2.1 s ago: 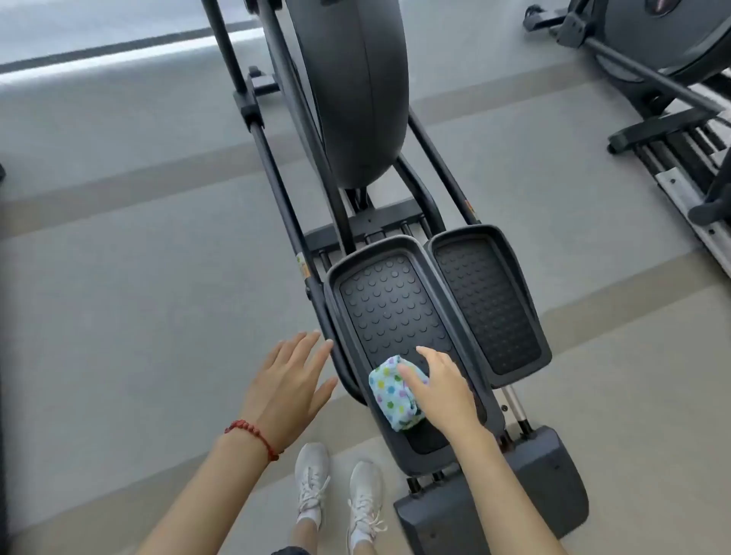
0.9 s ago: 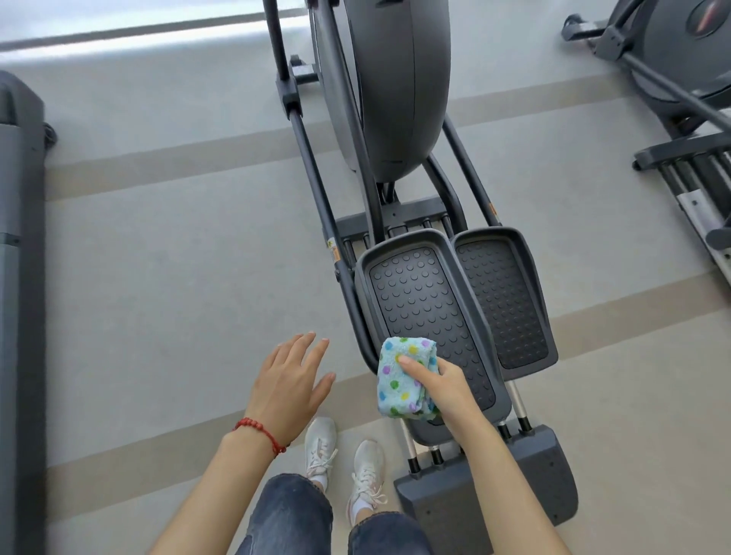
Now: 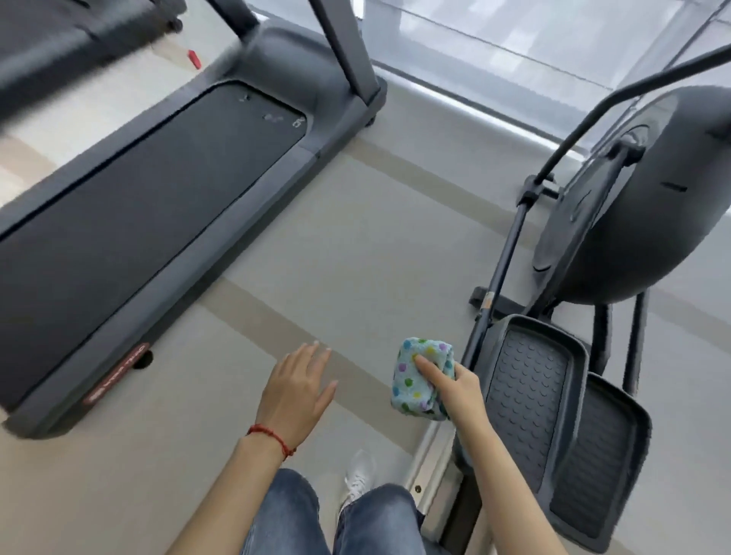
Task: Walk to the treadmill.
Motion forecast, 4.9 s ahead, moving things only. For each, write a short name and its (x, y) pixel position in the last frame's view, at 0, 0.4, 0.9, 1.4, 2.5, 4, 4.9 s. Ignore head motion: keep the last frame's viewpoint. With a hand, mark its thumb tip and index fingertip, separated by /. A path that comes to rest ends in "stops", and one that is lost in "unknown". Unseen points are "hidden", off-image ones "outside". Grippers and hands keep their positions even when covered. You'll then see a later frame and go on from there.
polka-dot rag: (421, 378) (233, 426) outside outside outside outside outside
left hand: (333, 361)/(322, 366) (147, 447)/(147, 436) outside outside outside outside outside
right hand: (414, 361)/(417, 365) (232, 408)/(237, 409) outside outside outside outside outside

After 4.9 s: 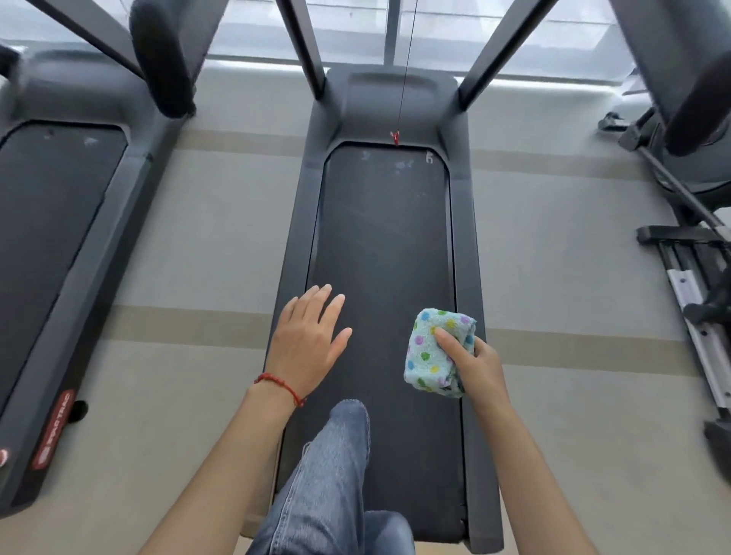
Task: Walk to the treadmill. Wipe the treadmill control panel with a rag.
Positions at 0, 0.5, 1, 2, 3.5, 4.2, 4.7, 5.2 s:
polka-dot rag: (439, 352) (446, 206) (467, 16) outside outside outside outside outside
left hand: (343, 323)/(332, 300) (345, 184)/(335, 170) (377, 19)/(365, 17) outside outside outside outside outside
right hand: (435, 332)/(434, 334) (444, 184)/(445, 191) outside/(465, 7) outside outside outside outside outside

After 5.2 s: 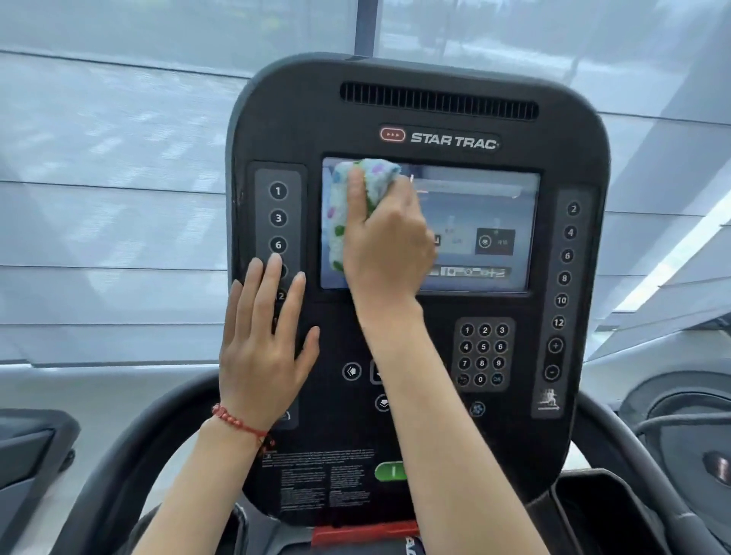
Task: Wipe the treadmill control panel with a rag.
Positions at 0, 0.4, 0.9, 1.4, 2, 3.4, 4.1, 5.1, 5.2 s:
polka-dot rag: (363, 213) (478, 218) (412, 246) (453, 249) (321, 249) (319, 349) (331, 380) (327, 435) (366, 436)
left hand: (308, 310)/(294, 270) (308, 312)/(296, 270) (308, 312)/(294, 271) (308, 312)/(294, 271) (294, 342)/(277, 299) (278, 390)/(261, 346) (282, 384)/(270, 341) (272, 386)/(272, 344) (270, 387)/(272, 345)
right hand: (353, 167)/(373, 201) (491, 174)/(501, 201) (409, 204)/(419, 231) (452, 212)/(467, 244) (315, 210)/(341, 232) (319, 313)/(347, 312) (336, 352)/(360, 352) (338, 403)/(362, 401) (374, 405)/(393, 409)

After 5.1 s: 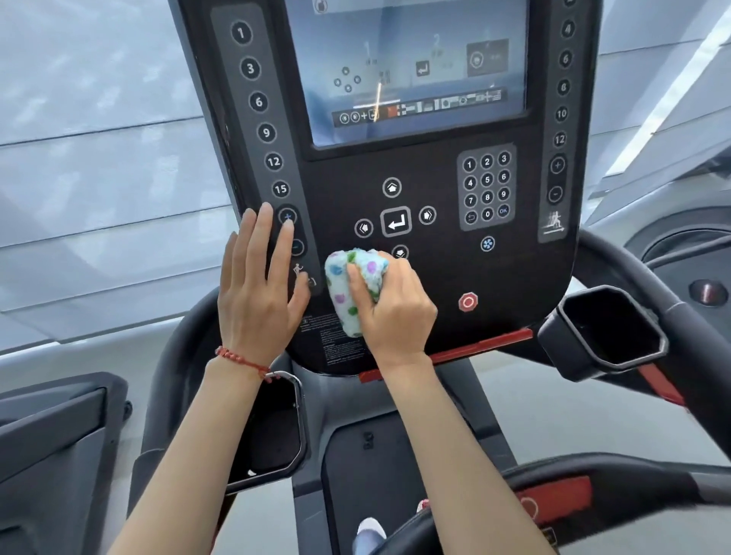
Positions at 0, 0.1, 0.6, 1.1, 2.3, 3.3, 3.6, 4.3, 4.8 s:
polka-dot rag: (354, 289) (390, 284) (461, 278) (563, 266) (573, 57) (579, 15) (552, 180) (472, 243) (534, 344)
left hand: (292, 259)/(281, 219) (290, 261)/(281, 219) (324, 262)/(307, 224) (391, 253)/(382, 216) (432, 208)/(419, 166) (431, 210)/(418, 169) (415, 225)/(402, 186) (358, 286)/(339, 248) (417, 375)/(387, 334)
right hand: (358, 255)/(379, 258) (392, 250)/(410, 259) (462, 249)/(475, 258) (579, 234)/(578, 260) (587, 2)/(587, 42) outside/(587, 3) (564, 146)/(559, 173) (471, 204)/(481, 230) (527, 301)/(541, 334)

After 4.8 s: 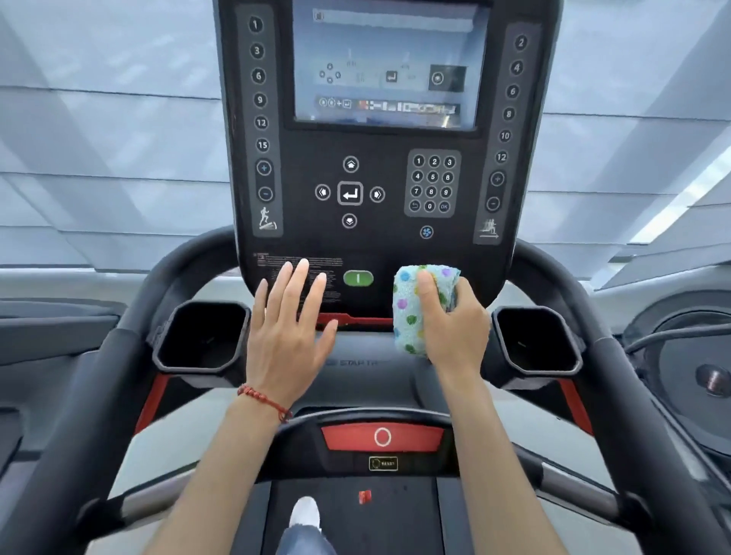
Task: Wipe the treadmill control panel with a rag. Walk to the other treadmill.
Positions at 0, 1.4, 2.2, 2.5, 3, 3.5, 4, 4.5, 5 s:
polka-dot rag: (424, 308) outside hidden hidden hidden hidden hidden hidden hidden
left hand: (327, 311)/(314, 273) outside unknown
right hand: (425, 271)/(432, 301) outside unknown

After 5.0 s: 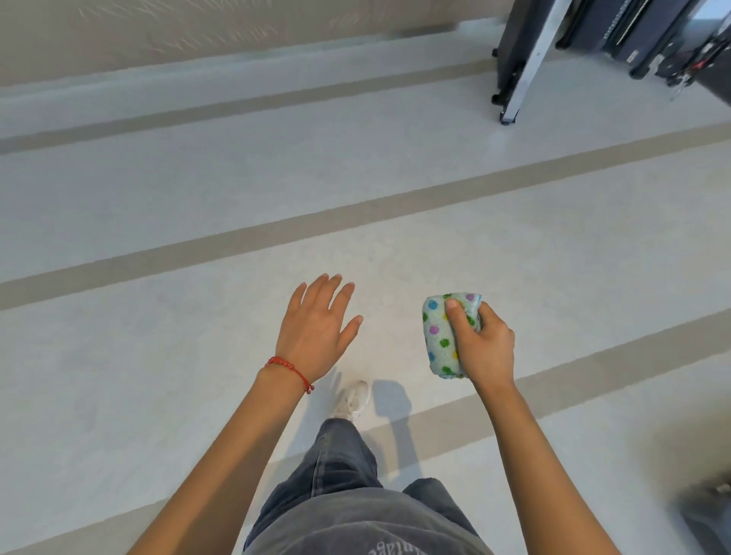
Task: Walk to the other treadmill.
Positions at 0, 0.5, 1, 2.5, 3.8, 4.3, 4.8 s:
polka-dot rag: (450, 334) (553, 269) outside outside outside outside hidden
left hand: (357, 313)/(343, 293) (486, 210)/(480, 203) (675, 204)/(664, 201) outside outside outside unknown
right hand: (453, 299)/(454, 318) (574, 245)/(562, 262) outside outside outside outside unknown

